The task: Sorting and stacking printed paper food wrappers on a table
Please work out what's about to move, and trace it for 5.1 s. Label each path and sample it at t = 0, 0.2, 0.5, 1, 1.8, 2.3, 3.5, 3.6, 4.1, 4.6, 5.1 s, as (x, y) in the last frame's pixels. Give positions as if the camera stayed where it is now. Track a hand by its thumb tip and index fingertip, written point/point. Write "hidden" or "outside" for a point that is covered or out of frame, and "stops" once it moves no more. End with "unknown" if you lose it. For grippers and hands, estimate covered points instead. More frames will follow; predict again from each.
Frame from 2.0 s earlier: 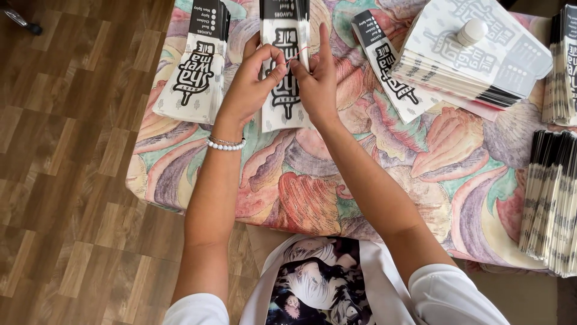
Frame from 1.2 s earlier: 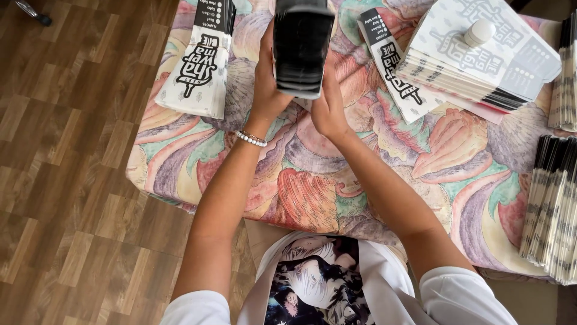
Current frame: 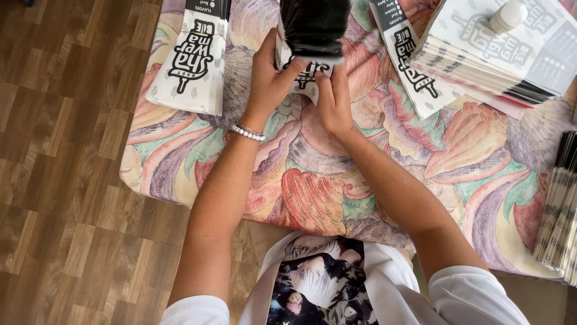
rubber-banded bundle of printed wrappers: (311, 45) (302, 46) (298, 50) (316, 57) (303, 54) (311, 61) (269, 22) (272, 1) (254, 35) (252, 11) outside
bundle of printed wrappers: (194, 45) (194, 45) (194, 45) (194, 45) (194, 45) (194, 45) (201, 36) (199, 23) (206, 17) (205, 17) (200, 7)
left hand: (309, 54)/(299, 40) (304, 53)/(294, 40) (303, 56)/(291, 34) (319, 69)/(314, 52) (304, 62)/(295, 46) (306, 65)/(298, 61) (232, 43)/outside (229, 28)/outside outside/(205, 3) outside outside
right hand: (321, 74)/(322, 47) (318, 69)/(318, 54) (310, 75)/(315, 42) (321, 57)/(336, 45) (343, 41)/(351, 46) (306, 69)/(303, 61) (282, 26)/(288, 3) (285, 1)/outside (267, 40)/(260, 37) (276, 4)/(261, 6) (289, 11)/outside

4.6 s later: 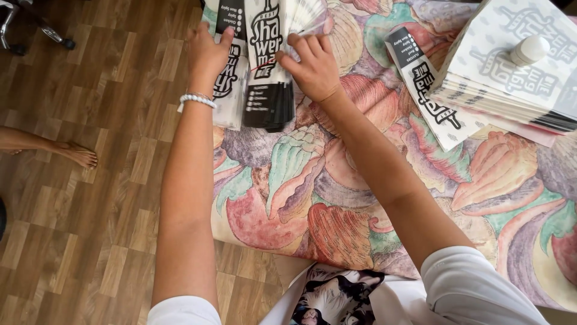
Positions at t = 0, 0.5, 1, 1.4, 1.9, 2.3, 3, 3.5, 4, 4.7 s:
rubber-banded bundle of printed wrappers: (270, 56) (282, 45) (280, 65) (281, 65) (346, 58) (339, 55) (258, 61) (259, 60) (264, 55) (260, 64)
bundle of printed wrappers: (225, 60) (223, 57) (223, 57) (223, 57) (224, 58) (224, 55) (215, 59) (207, 56) (220, 65) (220, 65)
left hand: (228, 28)/(210, 24) (283, 49)/(274, 43) (279, 81)/(267, 54) (280, 83)/(267, 71) (242, 53)/(214, 36) (250, 79)/(202, 28) (235, 56)/(200, 29) (247, 47)/(206, 12) (273, 95)/(252, 86) (273, 100)/(258, 100)
right hand: (292, 47)/(279, 52) (304, 52)/(299, 42) (292, 43)/(330, 12) (295, 43)/(335, 9) (354, 39)/(366, 4) (352, 36)/(374, 1) (273, 40)/(291, 6) (277, 21)/outside (277, 71)/(275, 65) (242, 39)/(246, 44)

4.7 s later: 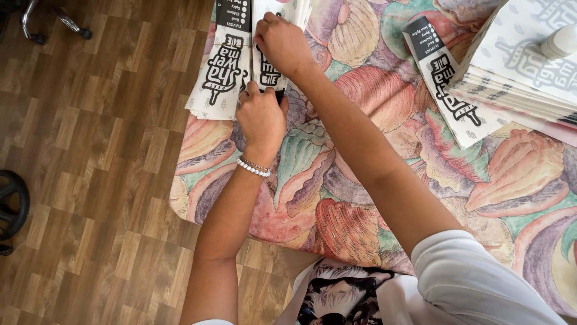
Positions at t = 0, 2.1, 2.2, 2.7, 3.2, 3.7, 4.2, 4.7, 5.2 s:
small bunch of printed wrappers: hidden hidden hidden hidden hidden hidden outside outside (469, 187)
left hand: (285, 99)/(270, 99) (287, 101)/(258, 71) (288, 101)/(257, 75) (296, 106)/(275, 81) (401, 184)/(415, 149) (370, 137)/(371, 103) (340, 89)/(342, 65) (354, 97)/(340, 55) (419, 186)/(431, 169)
right hand: (256, 36)/(260, 41) outside outside outside outside outside outside outside (466, 192)/(471, 185)

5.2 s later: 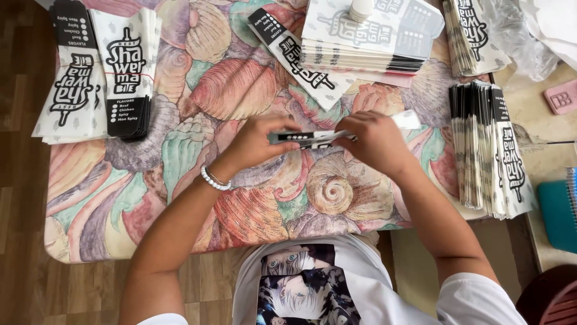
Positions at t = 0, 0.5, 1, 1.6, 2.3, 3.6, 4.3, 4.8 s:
small bunch of printed wrappers: (335, 135) (328, 124) (330, 128) (332, 121) (339, 131) (307, 148) stops
small bunch of printed wrappers: hidden hidden hidden hidden hidden hidden (509, 138) (328, 131)
left hand: (296, 147)/(300, 129) (281, 122)/(282, 113) (271, 122)/(261, 111) (266, 118)/(260, 112) (279, 125)/(273, 95) (296, 158)/(304, 128) (290, 158)/(296, 134) (285, 145)/(285, 120)
right hand: (337, 141)/(337, 133) (369, 117)/(385, 81) (364, 110)/(379, 100) (414, 94)/(427, 93) (411, 101)/(416, 94) (485, 149)/(527, 144) (515, 150)/(521, 157) (349, 143)/(358, 129)

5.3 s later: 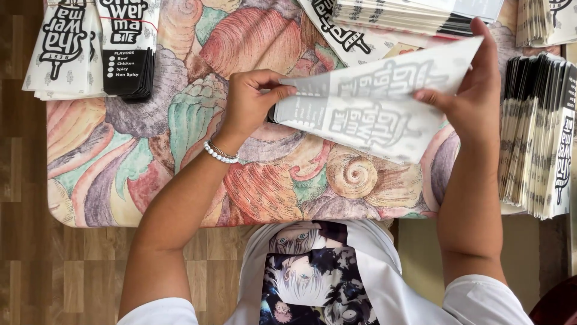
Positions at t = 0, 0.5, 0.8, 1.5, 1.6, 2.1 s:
small bunch of printed wrappers: (374, 101) (399, 83) (439, 65) (463, 63) (458, 63) (359, 105)
left hand: (296, 90)/(289, 87) (293, 94)/(281, 86) (278, 100)/(285, 100) (292, 98)/(294, 97) (292, 113)/(300, 111) (310, 106)/(315, 62)
right hand: (416, 94)/(470, 23) (485, 59)/(493, 49) (538, 47)/(554, 32) (546, 42)/(551, 19) (521, 46)/(531, 35) (412, 143)/(395, 99)

